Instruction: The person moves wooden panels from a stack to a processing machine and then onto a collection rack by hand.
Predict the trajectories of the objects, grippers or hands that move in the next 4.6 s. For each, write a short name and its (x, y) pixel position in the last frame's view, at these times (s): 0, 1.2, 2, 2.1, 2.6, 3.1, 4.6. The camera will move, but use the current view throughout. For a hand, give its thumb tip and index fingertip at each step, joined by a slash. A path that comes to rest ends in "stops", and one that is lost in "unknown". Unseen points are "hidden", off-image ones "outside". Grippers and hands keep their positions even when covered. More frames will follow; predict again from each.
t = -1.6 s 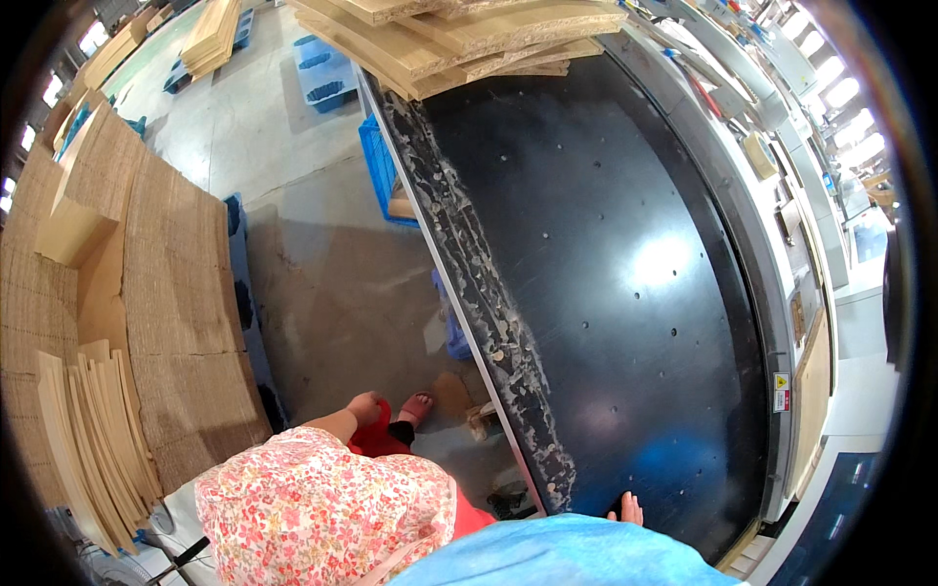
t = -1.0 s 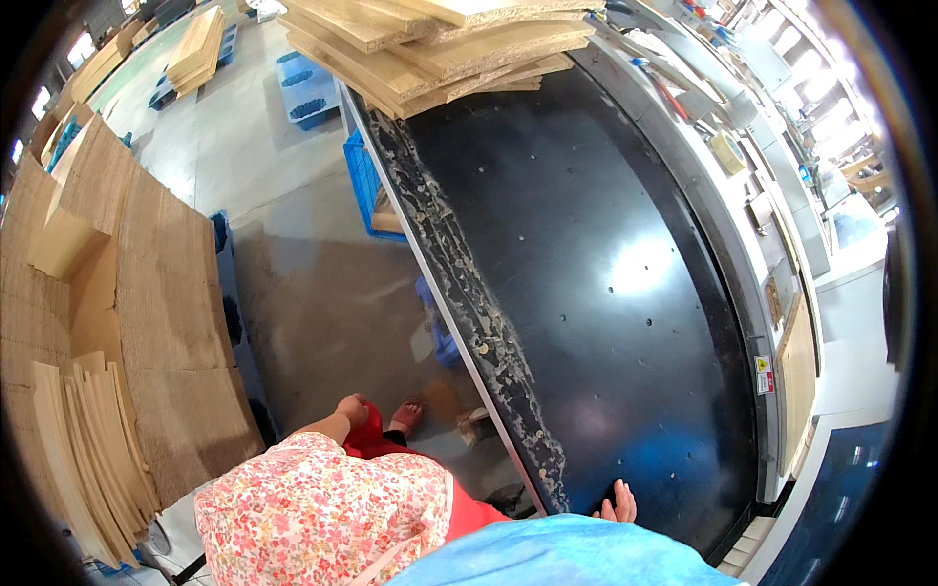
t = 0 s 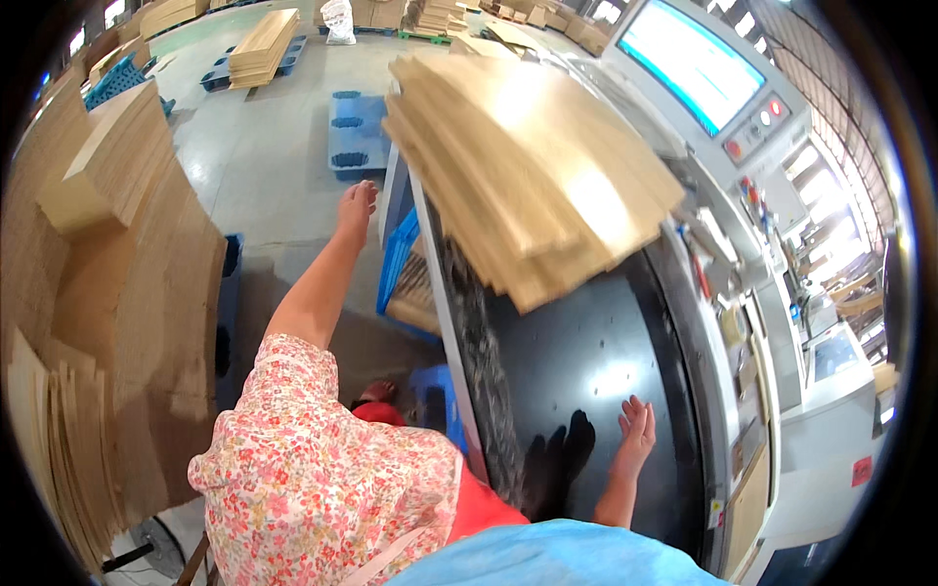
stack of plain wooden panels: (525, 168) (507, 207) (506, 236) (504, 234) (525, 278) (560, 368) (591, 299)
left hand: (368, 181)/(377, 182) (393, 140)/(402, 140) (426, 215)/(428, 215) (442, 221)/(443, 221) (524, 283)/(524, 282) (572, 342)/(572, 339) (215, 240)/(213, 235)
right hand: (645, 410)/(642, 398) (591, 283)/(585, 283) (513, 413)/(510, 412) (506, 424)/(502, 422) (481, 479)/(477, 474) (469, 514)/(465, 507) (367, 355)/(373, 359)

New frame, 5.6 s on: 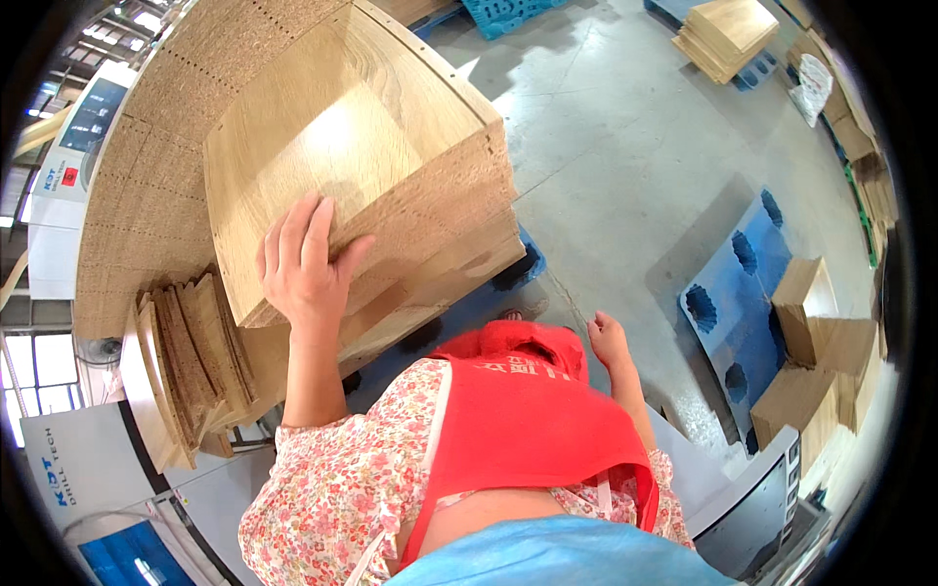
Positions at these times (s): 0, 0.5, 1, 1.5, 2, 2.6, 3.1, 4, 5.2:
left hand: (363, 232)/(327, 203) (456, 163)/(398, 140) (453, 154)/(393, 135) (443, 151)/(387, 130) (432, 152)/(376, 134) (418, 152)/(364, 136) (419, 154)/(368, 139) (425, 151)/(369, 137) (410, 156)/(366, 146)
right hand: (590, 322)/(594, 323) (614, 269)/(616, 271) (623, 279)/(629, 282) (627, 278)/(627, 282) (626, 296)/(630, 301) (631, 302)/(632, 307) (628, 302)/(630, 308) (630, 299)/(633, 305) (614, 259)/(611, 266)

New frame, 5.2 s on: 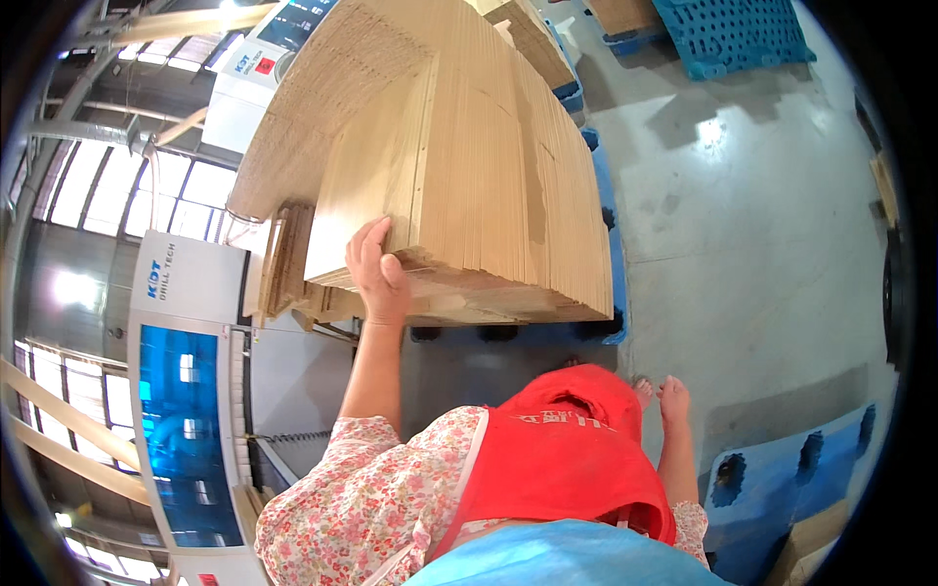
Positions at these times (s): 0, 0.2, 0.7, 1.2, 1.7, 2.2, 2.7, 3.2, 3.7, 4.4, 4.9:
left hand: (383, 250)/(379, 224) (307, 238)/(311, 222) (312, 191)/(348, 182) (315, 173)/(351, 161) (313, 194)/(348, 178) (317, 234)/(354, 214) (346, 324)/(365, 316) (350, 393)/(349, 392) (313, 454)/(311, 457) (290, 468)/(289, 472) (286, 485)/(285, 489)
right hand: (666, 378)/(663, 382) (680, 324)/(676, 325) (552, 81)/(563, 93) (480, 58)/(475, 91) (484, 64)/(493, 89) (502, 129)/(494, 140) (647, 217)/(659, 197) (514, 319)/(523, 314) (424, 357)/(431, 354) (336, 397)/(341, 396) (317, 412)/(321, 410)

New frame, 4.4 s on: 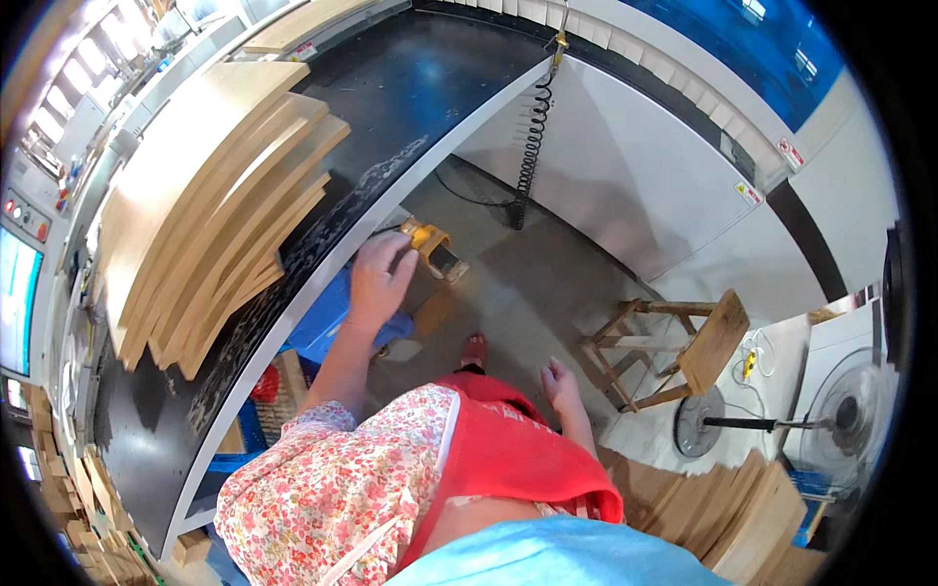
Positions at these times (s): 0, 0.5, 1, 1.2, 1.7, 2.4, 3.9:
wooden panel with drilled holes: hidden hidden hidden hidden (421, 17) (392, 63) (443, 20)
left hand: (411, 254)/(405, 239) (404, 163)/(395, 152) (396, 144)/(378, 146) (396, 144)/(379, 146) (401, 143)/(384, 144) (431, 165)/(430, 163) (416, 41)/(400, 52)
right hand: (543, 369)/(545, 364) (553, 281)/(555, 283) (592, 163)/(590, 164) (570, 113)/(564, 112) (465, 74)/(458, 65) (422, 81)/(410, 74) (486, 14)/(465, 19)

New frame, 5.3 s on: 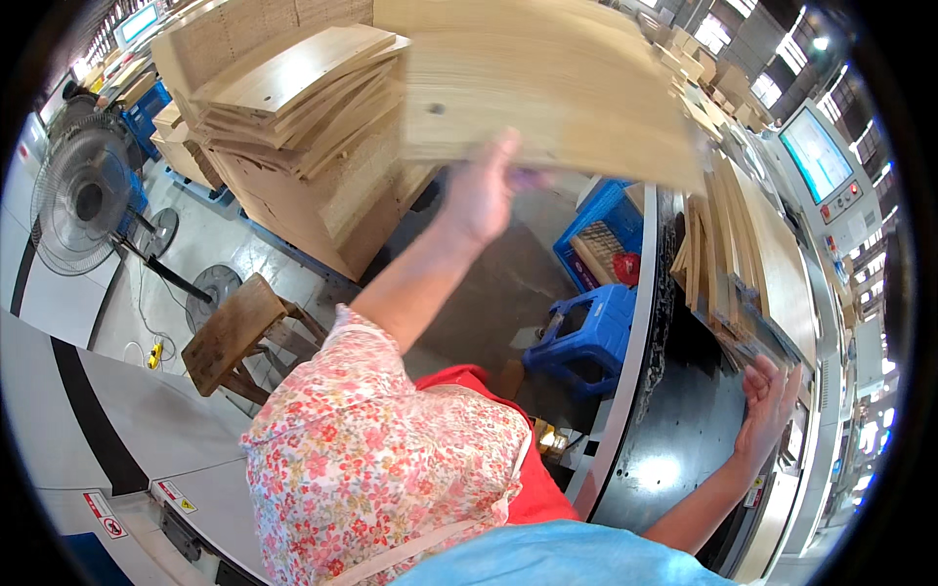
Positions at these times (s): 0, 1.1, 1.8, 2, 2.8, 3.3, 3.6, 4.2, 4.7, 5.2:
plain wooden panel: (769, 264) (748, 355) (668, 518) (662, 524) outside outside outside stops
left hand: (505, 130)/(530, 124) (735, 276)/(739, 304) (624, 473)/(627, 468) (623, 467)/(654, 464) outside outside/(658, 579) outside/(667, 582) outside/(661, 576) stops
right hand: (784, 369)/(792, 361) (734, 502)/(749, 488) (607, 531)/(621, 547) (599, 544)/(612, 561) outside outside outside outside stops

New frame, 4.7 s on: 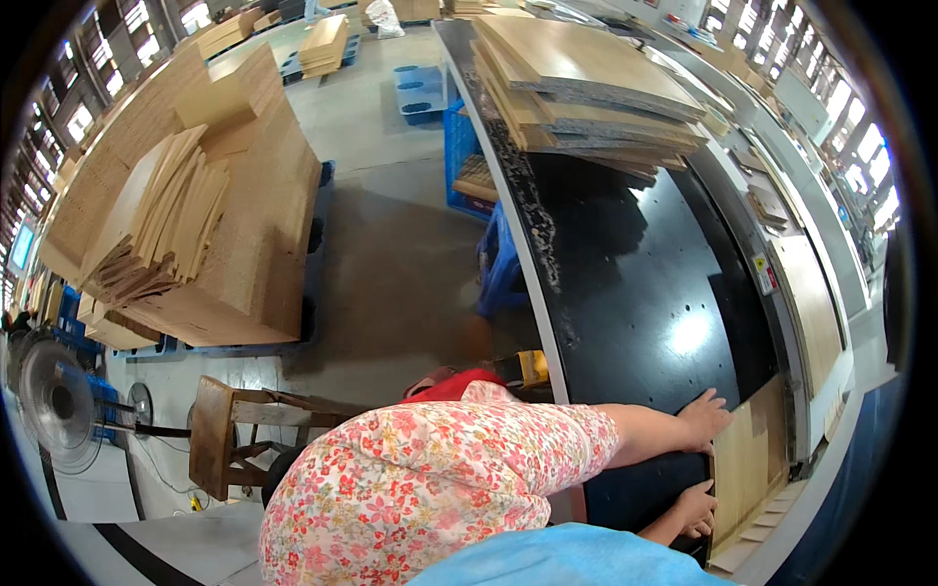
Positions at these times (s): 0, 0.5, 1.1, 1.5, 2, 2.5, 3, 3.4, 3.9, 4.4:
plain wooden panel: (750, 457) (749, 460) (761, 404) hidden hidden hidden hidden hidden hidden hidden
bunch of drilled wooden panels: (139, 202) (139, 202) (139, 202) (139, 202) (139, 202) (151, 188) (145, 240) (145, 246) (165, 215) (174, 201)
left hand: (708, 457)/(730, 417) (708, 457)/(728, 419) (556, 356)/(570, 336) (315, 193)/(308, 176) (233, 175)/(218, 178) (189, 196)/(180, 224) (176, 187)/(168, 221) (158, 198)/(158, 224) (164, 214)/(163, 243) (161, 211)/(167, 237)
right hand: (712, 483)/(714, 510) (709, 483)/(712, 510) (682, 477)/(698, 477) (423, 206)/(419, 202) (313, 117)/(309, 120) (176, 134)/(167, 132) (112, 218)/(106, 221) (119, 214)/(112, 221) (145, 160)/(140, 166) (160, 153)/(171, 153)

